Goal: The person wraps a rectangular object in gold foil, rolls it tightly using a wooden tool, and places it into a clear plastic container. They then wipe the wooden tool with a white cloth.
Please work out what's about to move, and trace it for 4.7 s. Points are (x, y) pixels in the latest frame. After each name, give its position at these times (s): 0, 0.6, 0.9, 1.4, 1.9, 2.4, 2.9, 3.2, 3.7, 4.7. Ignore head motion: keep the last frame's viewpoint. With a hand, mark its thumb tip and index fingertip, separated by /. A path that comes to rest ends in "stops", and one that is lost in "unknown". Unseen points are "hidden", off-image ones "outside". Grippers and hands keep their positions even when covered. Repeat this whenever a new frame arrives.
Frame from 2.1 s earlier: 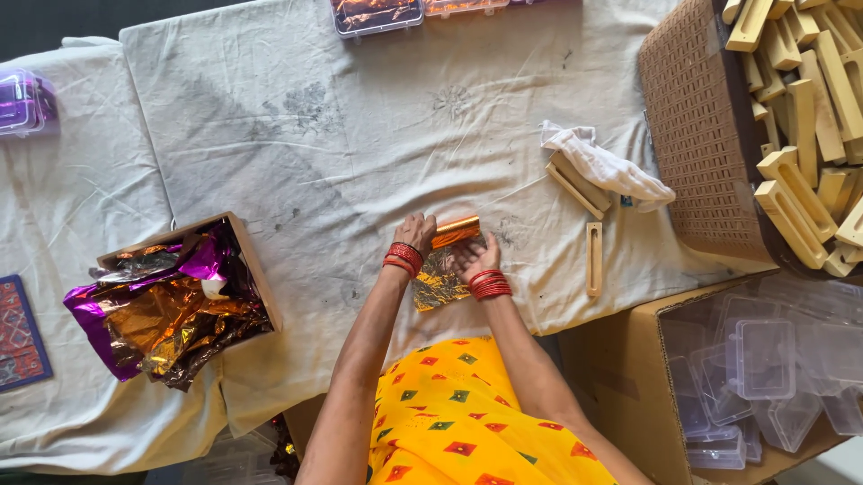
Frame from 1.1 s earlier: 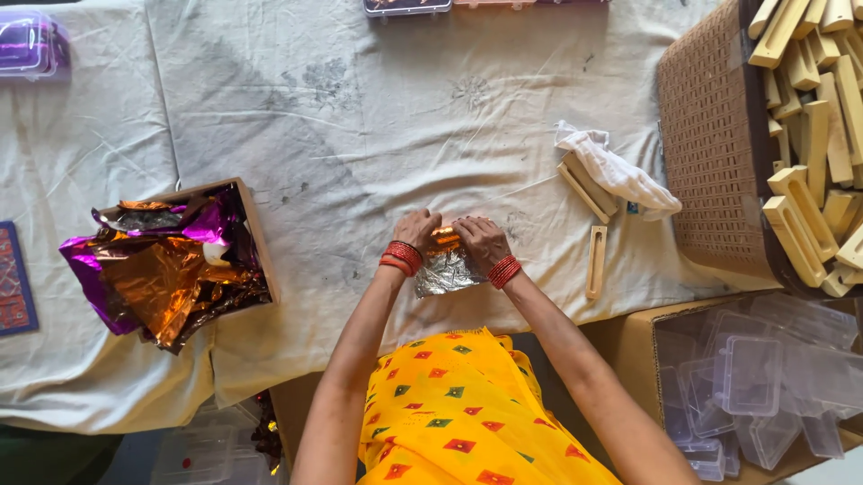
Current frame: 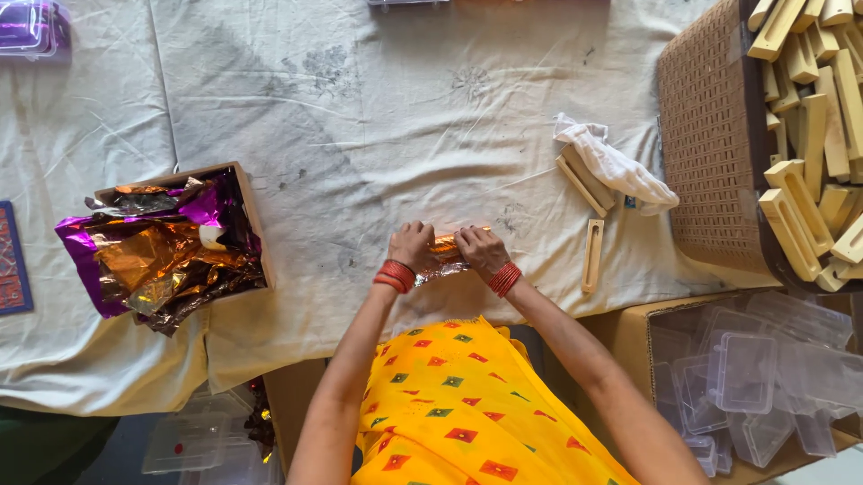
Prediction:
orange-gold foil-wrapped bar: (446, 248) (448, 257) (446, 258) (443, 272) (445, 276) (455, 277) (451, 276) (450, 279) stops
clear plastic hinged container: (743, 373) (743, 373) (743, 373) (743, 373) (743, 373) (743, 373) (743, 373) (740, 369) (732, 377) (448, 233)
left hand: (430, 248)/(428, 234) (428, 262)/(427, 251) (428, 266)/(426, 254) (430, 283)/(426, 264) (425, 286)/(426, 271) stops
right hand: (463, 243)/(460, 233) (468, 243)/(462, 239) (467, 245)/(455, 236) (465, 272)/(461, 264) (448, 285)/(437, 264) (561, 280)/(559, 268) (686, 350)/(726, 350) (688, 360)/(724, 359) (708, 363)/(730, 365) (458, 242)/(463, 234)

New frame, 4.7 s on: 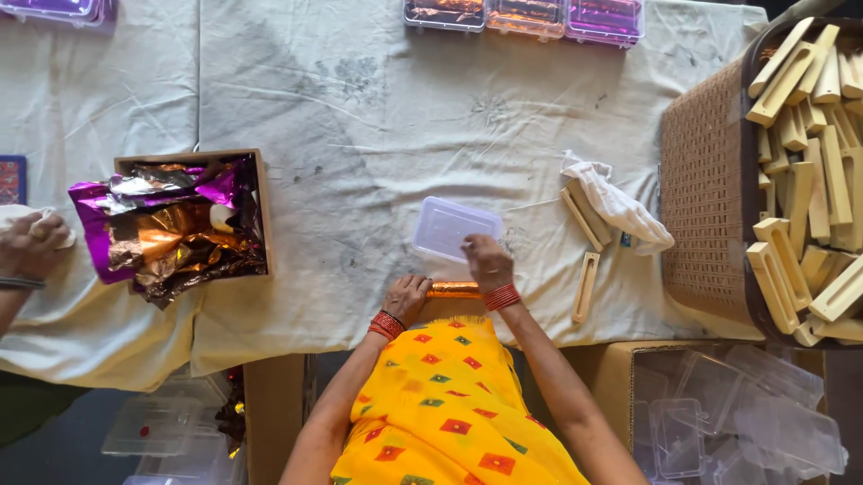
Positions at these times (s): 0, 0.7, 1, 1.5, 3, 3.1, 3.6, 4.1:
orange-gold foil-wrapped bar: (453, 290) (454, 290) (454, 290) (457, 291) (459, 290) (460, 290) (463, 273) (471, 215)
clear plastic hinged container: (458, 232) (458, 238) (462, 231) (466, 226) (465, 215) (465, 215) (466, 215) (470, 209)
left hand: (424, 292)/(429, 281) (427, 293)/(432, 281) (426, 293)/(432, 281) (428, 294)/(432, 281) (429, 293)/(433, 281) (429, 292)/(433, 281) (435, 278)/(432, 265) (442, 221)/(445, 205)
right hand: (461, 250)/(466, 243) (459, 281)/(469, 266) (476, 264)/(473, 259) (486, 261)/(485, 257) (495, 241)/(494, 236) (498, 235)/(496, 229) (506, 212)/(507, 205) (509, 211)/(510, 204)

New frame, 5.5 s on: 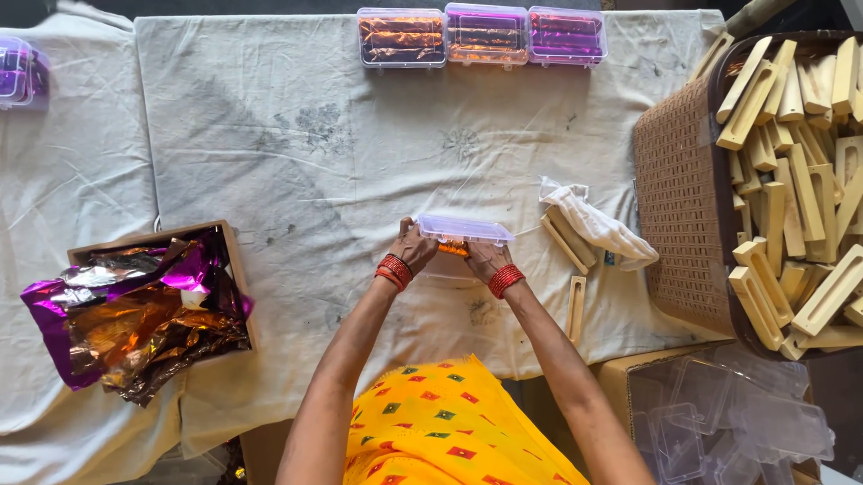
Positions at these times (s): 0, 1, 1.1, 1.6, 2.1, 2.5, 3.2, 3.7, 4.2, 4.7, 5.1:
orange-gold foil-wrapped bar: (453, 249) (453, 235) (455, 234) (457, 238) (459, 244) (459, 244) (431, 184) (395, 96) (394, 86) (389, 97) (389, 97)
clear plastic hinged container: (460, 245) (458, 245) (458, 245) (458, 241) (461, 242) (462, 254) (433, 196) (397, 114) (397, 101) (391, 110) (391, 110)
left hand: (425, 243)/(431, 241) (426, 246)/(438, 238) (424, 243)/(438, 235) (425, 238)/(433, 230) (392, 277)/(386, 255) (386, 294)/(378, 269) (381, 278)/(366, 259) (388, 279)/(375, 260) (389, 283)/(375, 262) (389, 282)/(374, 262) (370, 275)/(357, 257)
right hand: (468, 259)/(466, 238) (472, 242)/(468, 233) (476, 244)/(469, 229) (476, 238)/(472, 228) (484, 276)/(486, 266) (506, 286)/(514, 284) (464, 215)/(476, 202) (430, 132)/(440, 122) (428, 122)/(437, 113) (433, 149)/(442, 141) (456, 288)/(449, 282)

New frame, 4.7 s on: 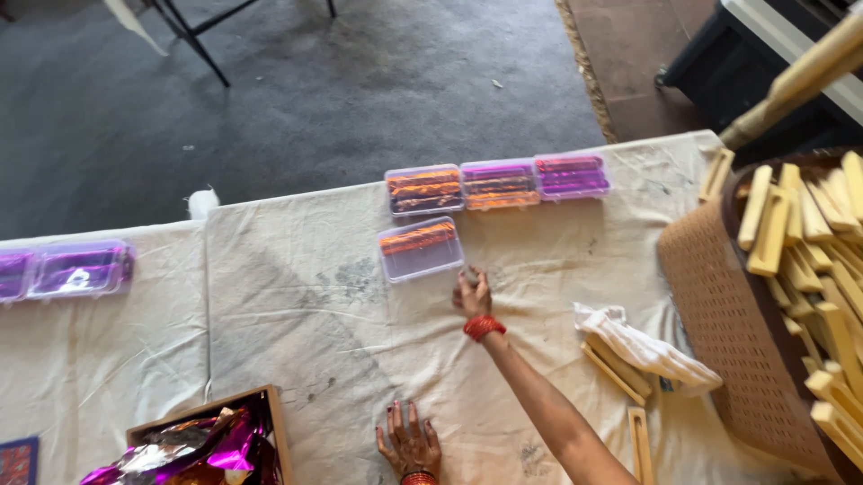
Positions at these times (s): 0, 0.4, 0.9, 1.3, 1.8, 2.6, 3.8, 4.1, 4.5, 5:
white wiping cloth: (646, 349) (646, 349) (646, 349) (646, 349) (621, 359) outside outside outside outside outside
slotted wooden block: (619, 365) (619, 365) (628, 364) (524, 450) (479, 478) (490, 461) outside outside outside outside
slotted wooden block: (612, 375) (612, 375) (616, 369) (508, 444) (486, 475) hidden hidden outside stops
left hand: (427, 421)/(410, 400) (406, 415)/(392, 396) (411, 410)/(396, 392) (449, 409)/(437, 396) (473, 450)/(449, 427) (454, 403)/(470, 379) (448, 438)/(449, 399) (499, 466)/(494, 421) (456, 447)/(456, 408) (446, 461)/(457, 416)
right hand: (460, 275)/(468, 266) (500, 420)/(492, 415) (606, 373)/(614, 344) (501, 438)/(509, 395) (648, 365)/(650, 349) outside/(491, 474) outside (525, 450)/(527, 425) outside outside

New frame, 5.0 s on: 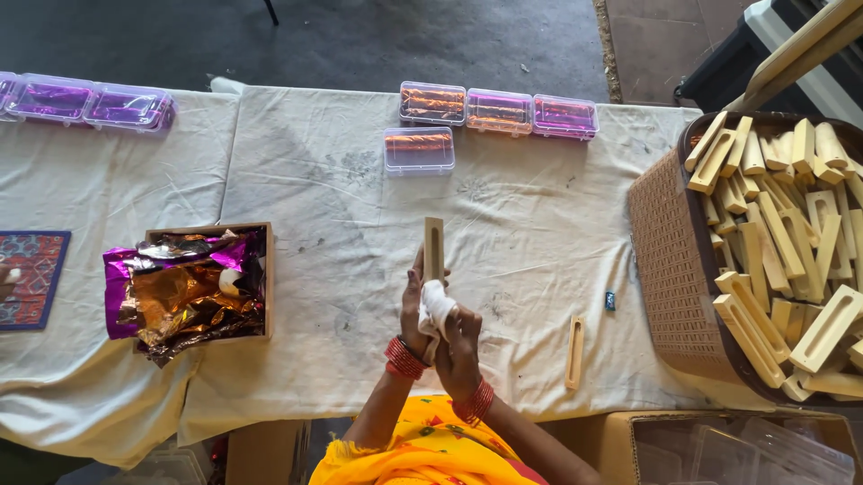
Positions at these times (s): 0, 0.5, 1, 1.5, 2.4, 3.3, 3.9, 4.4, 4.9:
white wiping cloth: (434, 310) (457, 270) (484, 255) (439, 316) (489, 248) (425, 320) (422, 325) (444, 281) (490, 240)
slotted wooden block: (434, 267) (454, 271) (467, 282) (441, 263) (463, 302) (425, 272) (429, 273) (437, 284) (467, 294)
left hand: (415, 276)/(430, 251) (447, 283)/(452, 260) (451, 280)/(455, 254) (427, 269)/(430, 245) (451, 292)/(459, 273) (427, 275)/(426, 253) (432, 283)/(429, 258) (434, 289)/(442, 270) (455, 295)/(466, 272)
right hand: (444, 328)/(453, 299) (464, 298)/(470, 273) (477, 263)/(488, 242) (449, 324)/(447, 306) (470, 277)/(471, 255) (433, 320)/(433, 296) (438, 321)/(436, 296) (446, 302)/(449, 281) (470, 268)/(481, 249)

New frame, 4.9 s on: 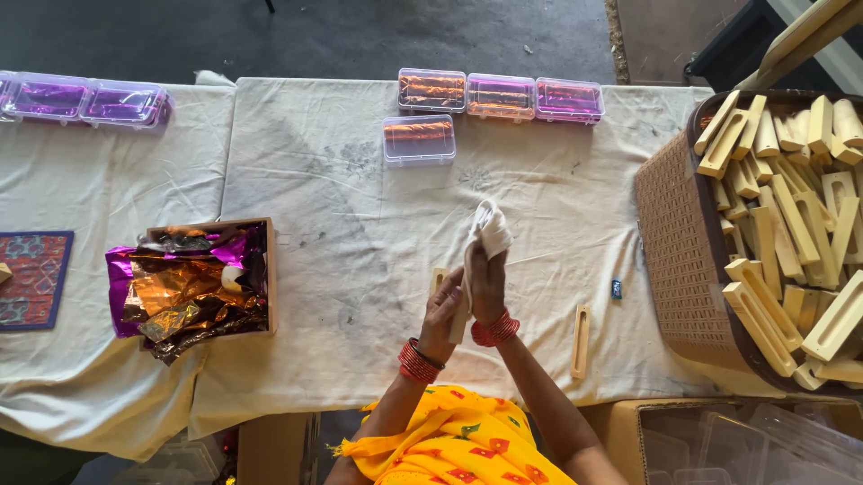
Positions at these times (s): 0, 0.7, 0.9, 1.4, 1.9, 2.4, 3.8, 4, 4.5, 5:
white wiping cloth: (488, 232) (487, 233) (441, 309) (468, 264) (497, 245) (497, 247) (428, 318) (446, 336) (452, 310) (438, 309)
slotted wooden block: (467, 287) (466, 278) (431, 259) (459, 279) (468, 297) (468, 298) (449, 284) (438, 275) (454, 276) (441, 270)
left hand: (454, 288)/(466, 265) (456, 290)/(464, 266) (423, 272)/(429, 247) (458, 286)/(466, 258) (469, 298)/(481, 274) (468, 295)/(479, 274) (437, 272)/(453, 275) (425, 269)/(442, 269) (435, 277)/(454, 266) (417, 279)/(434, 258)
right hand: (469, 261)/(480, 241) (481, 261)/(471, 252) (439, 323)/(440, 303) (468, 283)/(476, 258) (497, 248)/(492, 244) (501, 252)/(491, 244) (436, 333)/(431, 315) (449, 343)/(445, 324) (457, 321)/(454, 294) (443, 322)/(447, 287)

